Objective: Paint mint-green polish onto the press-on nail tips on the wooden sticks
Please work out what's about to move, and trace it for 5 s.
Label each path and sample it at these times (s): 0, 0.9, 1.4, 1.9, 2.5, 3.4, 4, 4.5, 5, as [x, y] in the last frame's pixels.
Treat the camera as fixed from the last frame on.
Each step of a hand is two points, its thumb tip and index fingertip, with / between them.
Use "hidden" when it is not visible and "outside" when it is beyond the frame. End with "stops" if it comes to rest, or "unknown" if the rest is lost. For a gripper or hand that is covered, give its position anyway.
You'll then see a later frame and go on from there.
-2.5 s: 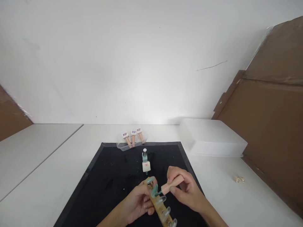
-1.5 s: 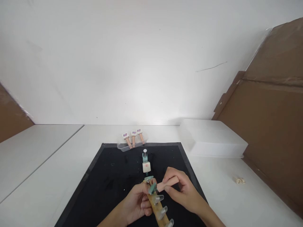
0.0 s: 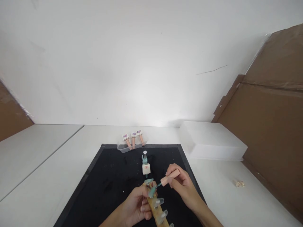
wooden holder with press-on nail tips: [158, 209] [160, 211] [162, 214] [162, 213] [162, 212] [163, 213] [163, 216] stops
peach nail polish brush cap: [169, 178] [170, 179] [171, 187] [170, 190] [170, 186] [170, 187] [172, 185] [168, 191] [168, 186]
left hand: [152, 195]/[153, 190] [156, 200]/[156, 196] [158, 205]/[159, 198] [158, 204]/[159, 196] [158, 205]/[160, 198] stops
right hand: [167, 177]/[167, 179] [167, 179]/[171, 183] [168, 186]/[171, 191] [169, 190]/[170, 193] [168, 185]/[173, 191] [167, 187]/[174, 193] [167, 184]/[171, 187] [164, 191]/[169, 193] [166, 184]/[171, 190]

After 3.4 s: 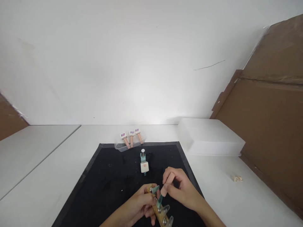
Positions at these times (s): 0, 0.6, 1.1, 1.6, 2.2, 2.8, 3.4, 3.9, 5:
wooden holder with press-on nail tips: [161, 211] [161, 215] [160, 216] [160, 215] [161, 214] [159, 209] [159, 206] [158, 206] [156, 205]
peach nail polish brush cap: [167, 185] [170, 183] [165, 190] [166, 184] [169, 177] [168, 186] [168, 178] [165, 184] [168, 175]
left hand: [156, 203]/[158, 197] [157, 206]/[159, 200] [157, 206]/[158, 199] [156, 205]/[158, 199] [157, 204]/[158, 198] [155, 198]/[157, 194] [152, 192]/[153, 189] [152, 192]/[151, 189] [151, 191]/[148, 190]
right hand: [165, 186]/[171, 191] [165, 182]/[169, 186] [162, 189]/[167, 191] [163, 183]/[169, 188] [167, 176]/[173, 182] [165, 183]/[169, 190] [165, 177]/[166, 183] [163, 181]/[162, 184] [166, 171]/[165, 174]

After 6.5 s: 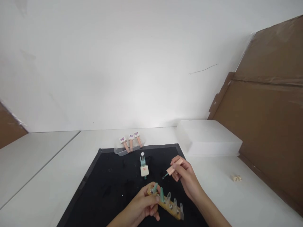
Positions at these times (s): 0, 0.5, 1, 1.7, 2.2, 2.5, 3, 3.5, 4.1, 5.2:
peach nail polish brush cap: [173, 168] [178, 162] [177, 163] [175, 165] [167, 172] [163, 178] [157, 183] [157, 183] [158, 183] [160, 182]
left hand: [161, 198]/[159, 192] [155, 216]/[153, 200] [137, 188]/[141, 185] [141, 176]/[146, 168] [144, 172]/[143, 165] [142, 171]/[141, 164] [143, 172]/[140, 166] [142, 173]/[140, 167] stops
right hand: [172, 162]/[172, 166] [177, 157]/[177, 161] [176, 157]/[176, 162] [173, 159]/[174, 164] [167, 172]/[165, 171] [164, 182]/[159, 179] [159, 187]/[149, 187] [159, 186]/[150, 183] [160, 186]/[152, 184] [160, 186]/[154, 180]

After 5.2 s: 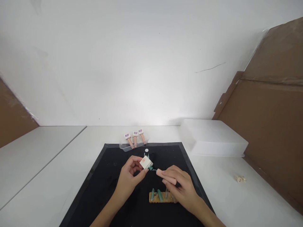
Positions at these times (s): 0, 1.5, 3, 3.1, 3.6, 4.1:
peach nail polish brush cap: [165, 176] [169, 168] [166, 180] [166, 178] [166, 172] [165, 174]
left hand: [147, 168]/[144, 163] [147, 167]/[144, 164] [150, 172]/[146, 166] [150, 171]/[146, 165] [149, 171]/[145, 166] [150, 174]/[144, 168]
right hand: [165, 180]/[159, 174] [169, 164]/[169, 169] [166, 182]/[160, 182] [166, 180]/[163, 182] [164, 171]/[164, 173] [164, 170]/[163, 172]

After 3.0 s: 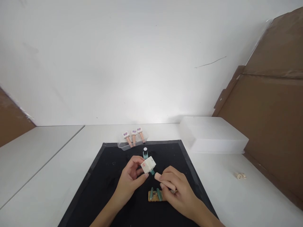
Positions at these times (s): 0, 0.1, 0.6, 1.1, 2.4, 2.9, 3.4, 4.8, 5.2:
peach nail polish brush cap: [164, 180] [164, 179] [164, 172] [163, 174] [170, 171] [163, 183] [159, 184] [165, 176] [168, 174]
square cream nail polish bottle: [149, 165] [149, 165] [147, 165] [146, 167] [146, 171] [145, 172] [146, 174] [147, 175] [146, 173]
left hand: [148, 172]/[144, 166] [148, 172]/[144, 166] [147, 172]/[142, 166] [148, 175]/[141, 169] [147, 168]/[144, 169] [145, 171]/[143, 171] [145, 174]/[145, 174] [146, 176]/[146, 173] [145, 173]/[144, 170]
right hand: [164, 183]/[158, 183] [164, 180]/[161, 183] [162, 171]/[162, 174] [162, 171]/[161, 173] [170, 171]/[169, 172] [166, 185]/[159, 191] [164, 189]/[154, 187] [164, 172]/[164, 176] [169, 168]/[168, 172]

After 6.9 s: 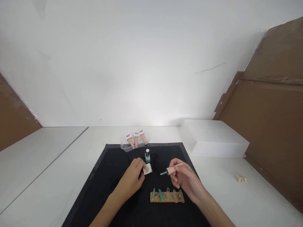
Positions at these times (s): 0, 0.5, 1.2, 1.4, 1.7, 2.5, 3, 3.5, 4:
wooden holder with press-on nail tips: [167, 197] [167, 197] [167, 197] [167, 197] [167, 195] [156, 175] [156, 177] [153, 183] [155, 189]
peach nail polish brush cap: [173, 169] [173, 169] [176, 165] [180, 160] [181, 159] [165, 167] [165, 166] [175, 158] [173, 178]
left hand: [140, 173]/[147, 171] [144, 172]/[149, 166] [141, 191]/[152, 177] [149, 214]/[160, 183] [153, 200]/[162, 179] [149, 177]/[148, 166] [153, 184]/[153, 172] [157, 184]/[157, 182] [160, 187]/[157, 188]
right hand: [174, 165]/[173, 168] [173, 165]/[173, 167] [177, 162]/[176, 163] [181, 158]/[180, 159] [181, 156]/[180, 156] [169, 161]/[162, 166] [168, 162]/[163, 166] [176, 159]/[169, 154] [177, 176]/[168, 176]

